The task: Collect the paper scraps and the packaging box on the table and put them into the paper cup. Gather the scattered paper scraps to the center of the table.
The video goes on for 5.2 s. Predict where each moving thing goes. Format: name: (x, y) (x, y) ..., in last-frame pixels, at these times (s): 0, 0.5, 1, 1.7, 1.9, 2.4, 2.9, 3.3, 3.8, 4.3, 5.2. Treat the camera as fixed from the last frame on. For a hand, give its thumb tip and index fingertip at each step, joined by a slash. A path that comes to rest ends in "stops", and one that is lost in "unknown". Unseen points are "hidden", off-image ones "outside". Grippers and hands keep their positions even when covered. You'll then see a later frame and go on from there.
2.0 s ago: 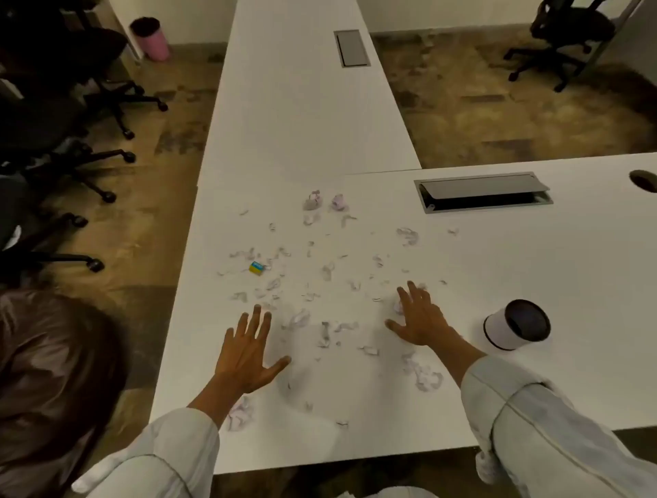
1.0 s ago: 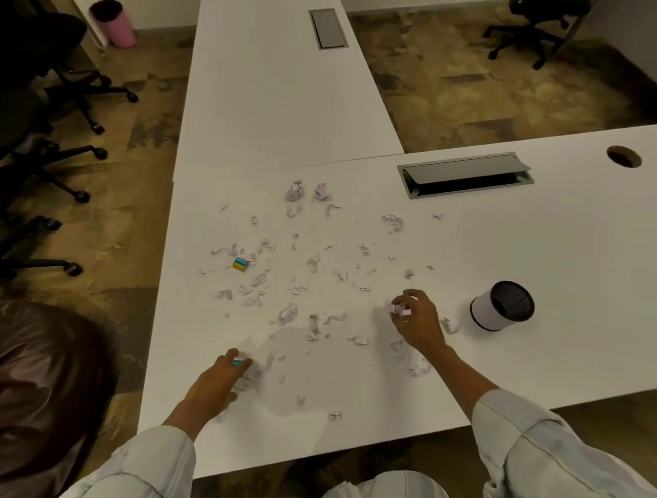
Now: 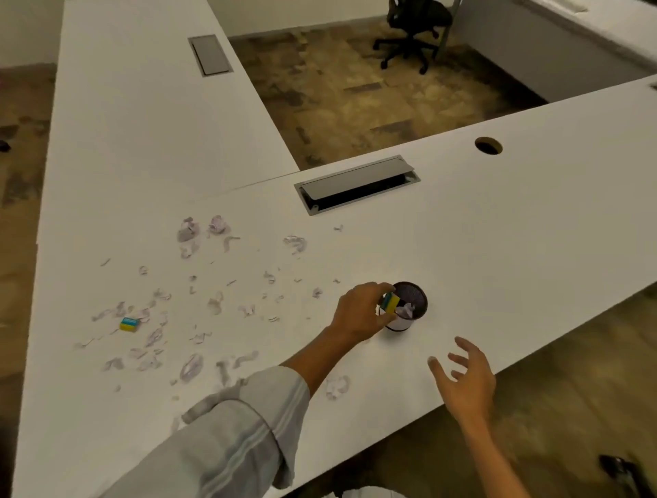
crumpled white paper wad: (338, 387) (338, 387) (312, 385) (270, 397) (268, 397) (263, 395) (318, 345) (415, 291) (410, 297) (405, 303) (405, 303)
crumpled pinkish paper piece: outside outside (128, 493) (148, 469) (173, 449) (215, 411) (311, 346) (413, 291) hidden hidden hidden
left hand: (398, 315)/(392, 289) (322, 375)/(285, 329) outside/(88, 496) (186, 481)/(139, 439) (193, 464)/(177, 439) (238, 417)/(225, 411) (322, 354)/(306, 322) (302, 342)/(277, 308) (238, 391)/(199, 357) (168, 385)/(105, 358) (122, 345)/(75, 328)
right hand: (430, 360)/(455, 339) (385, 390)/(395, 373) (300, 413)/(311, 372) (273, 407)/(286, 351) (258, 425)/(248, 391) (261, 384)/(257, 382) (309, 329)/(303, 333) (418, 277)/(417, 279) (403, 280)/(407, 274) (334, 347)/(362, 331) (313, 291)/(341, 278)

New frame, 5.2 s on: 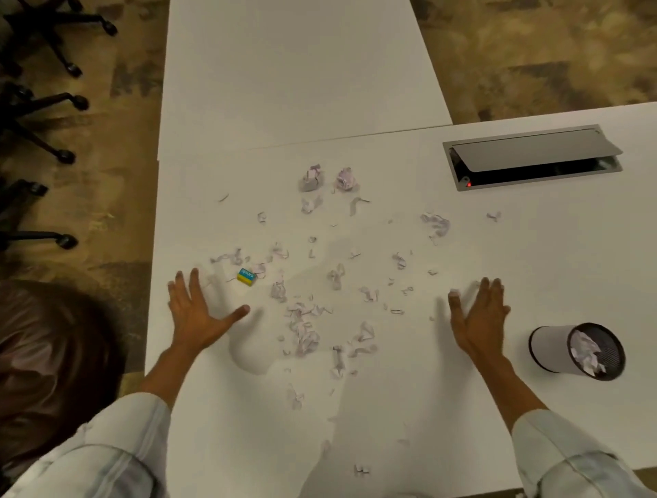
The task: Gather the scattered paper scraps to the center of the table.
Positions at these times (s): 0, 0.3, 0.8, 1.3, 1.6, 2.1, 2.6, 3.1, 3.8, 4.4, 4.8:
small blue and yellow box: (246, 276) (247, 275) (265, 280) (265, 280) (265, 280) (265, 280) (265, 280) (265, 280) (281, 323) (301, 375) (307, 385)
bunch of white paper scraps: (328, 293) (323, 291) (325, 287) (324, 279) (320, 269) (312, 236) (325, 277) (330, 308) (331, 312) (342, 367) (340, 368)
left hand: (245, 308)/(196, 271) (276, 294)/(237, 260) (251, 263)/(212, 235) (281, 229)/(253, 196) (255, 190)/(217, 171) (308, 194)/(297, 166) (323, 261)/(323, 234) (258, 269)/(241, 240) (330, 322)/(323, 274) (328, 381)/(308, 324) (324, 404)/(290, 347)
right hand: (454, 294)/(487, 284) (357, 320)/(376, 286) (468, 231)/(498, 218) (378, 238)/(391, 208) (358, 190)/(368, 165) (310, 197)/(301, 174) (343, 247)/(325, 239) (402, 234)/(396, 219) (346, 300)/(337, 276) (369, 351)/(371, 308) (383, 357)/(398, 315)

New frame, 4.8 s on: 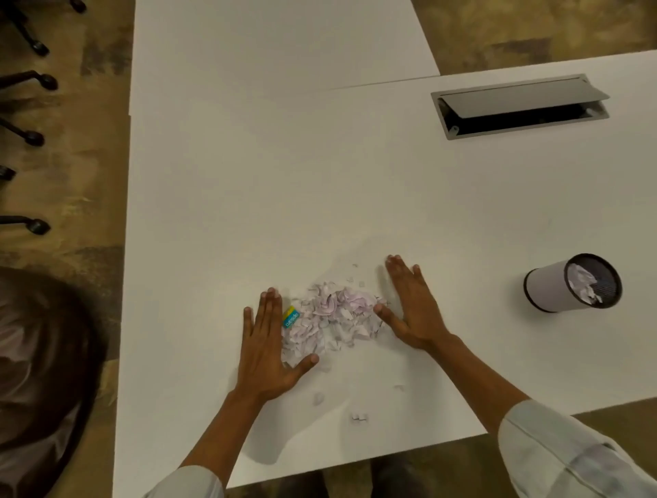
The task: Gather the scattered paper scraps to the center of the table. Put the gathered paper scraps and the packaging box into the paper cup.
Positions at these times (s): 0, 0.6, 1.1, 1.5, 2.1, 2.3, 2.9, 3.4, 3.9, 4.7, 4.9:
small blue and yellow box: (291, 316) (291, 316) (307, 319) (307, 315) hidden hidden hidden hidden hidden outside outside
bunch of white paper scraps: (333, 316) (337, 320) (334, 313) (328, 321) (335, 290) (345, 284) (561, 257) (605, 277) (609, 282) (603, 286) (613, 285)
left hand: (316, 352)/(279, 297) (345, 442)/(298, 356) (341, 353)/(295, 281) (328, 355)/(330, 292) (309, 298)/(323, 283) (318, 288)/(323, 271) (513, 259)/(521, 247) (595, 274)/(590, 270) (584, 286)/(575, 273) (604, 281)/(590, 243) (595, 278)/(586, 248)
right hand: (376, 300)/(390, 262) (374, 442)/(411, 349) (331, 343)/(368, 276) (340, 341)/(337, 288) (359, 301)/(359, 286) (369, 295)/(370, 282) (593, 270)/(592, 287) (606, 281)/(616, 277) (626, 285)/(629, 268) (627, 251)/(622, 252) outside

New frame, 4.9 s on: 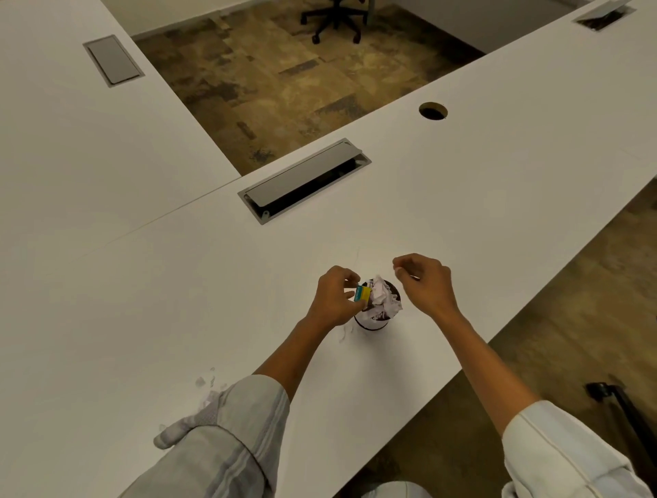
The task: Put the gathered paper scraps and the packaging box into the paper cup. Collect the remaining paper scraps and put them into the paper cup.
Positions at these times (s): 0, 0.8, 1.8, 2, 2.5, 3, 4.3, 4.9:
bunch of small paper scraps: (208, 395) (208, 395) (208, 395) (208, 395) (208, 395) (208, 395) (143, 467) (182, 420)
left hand: (368, 301)/(357, 281) (356, 295)/(351, 268) (338, 284)/(343, 273) (329, 280)/(331, 276) (340, 341)/(338, 321) (303, 337)/(304, 323) (226, 436)/(205, 385) (228, 439)/(213, 382)
right hand: (402, 269)/(394, 265) (380, 303)/(375, 301) (376, 292)/(383, 306) (416, 278)/(403, 286) (368, 368)/(367, 337) (353, 358)/(354, 335) (340, 299)/(336, 297) (369, 282)/(368, 272)

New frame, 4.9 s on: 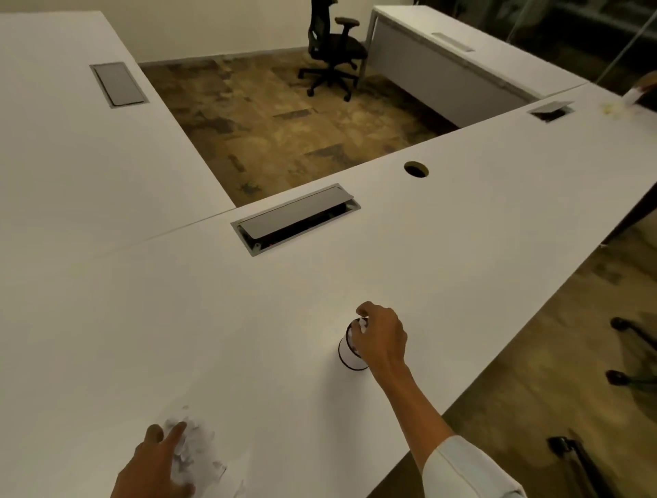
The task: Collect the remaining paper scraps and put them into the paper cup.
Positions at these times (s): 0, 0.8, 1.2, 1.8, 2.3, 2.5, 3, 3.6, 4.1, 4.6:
bunch of small paper scraps: (195, 452) (187, 464) (161, 481) outside outside (169, 482) (327, 330) (346, 332) (366, 336) (366, 336)
left hand: (198, 487)/(186, 420) (179, 463)/(177, 456) outside/(139, 461) outside/(126, 495) outside outside (238, 412)/(243, 413) (341, 333)/(341, 335) (373, 346)/(362, 318) (312, 363)/(297, 323)
right hand: (361, 321)/(360, 311) outside/(227, 444) (184, 455)/(193, 417) outside/(145, 482) (190, 475)/(177, 477) (190, 464)/(186, 458) (328, 332)/(323, 329) (364, 329)/(356, 325) (401, 335)/(389, 316) (346, 358)/(340, 347)

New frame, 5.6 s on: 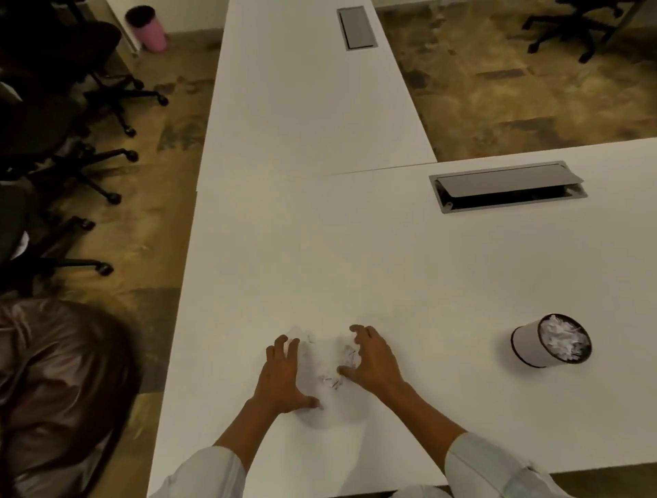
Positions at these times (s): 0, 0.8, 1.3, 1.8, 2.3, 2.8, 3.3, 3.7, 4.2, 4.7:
tiny paper bits: (334, 375) (335, 377) (338, 382) (338, 382) (338, 382) (338, 382) (338, 382) (333, 376) (329, 382) (369, 342)
left hand: (324, 404)/(296, 338) (317, 379)/(319, 378) (347, 343)/(357, 348) (548, 324)/(552, 327) (562, 336)/(556, 303) (381, 370)/(367, 325) (337, 406)/(292, 357) (342, 395)/(311, 354) (323, 388)/(329, 387) (314, 363)/(315, 360)
right hand: (336, 370)/(352, 328) (361, 372)/(352, 368) (412, 352)/(411, 345) (579, 339)/(576, 330) (609, 342)/(603, 322) (428, 346)/(431, 321) (344, 394)/(348, 359) (340, 387)/(339, 339) (340, 402)/(331, 387) (370, 348)/(369, 342)

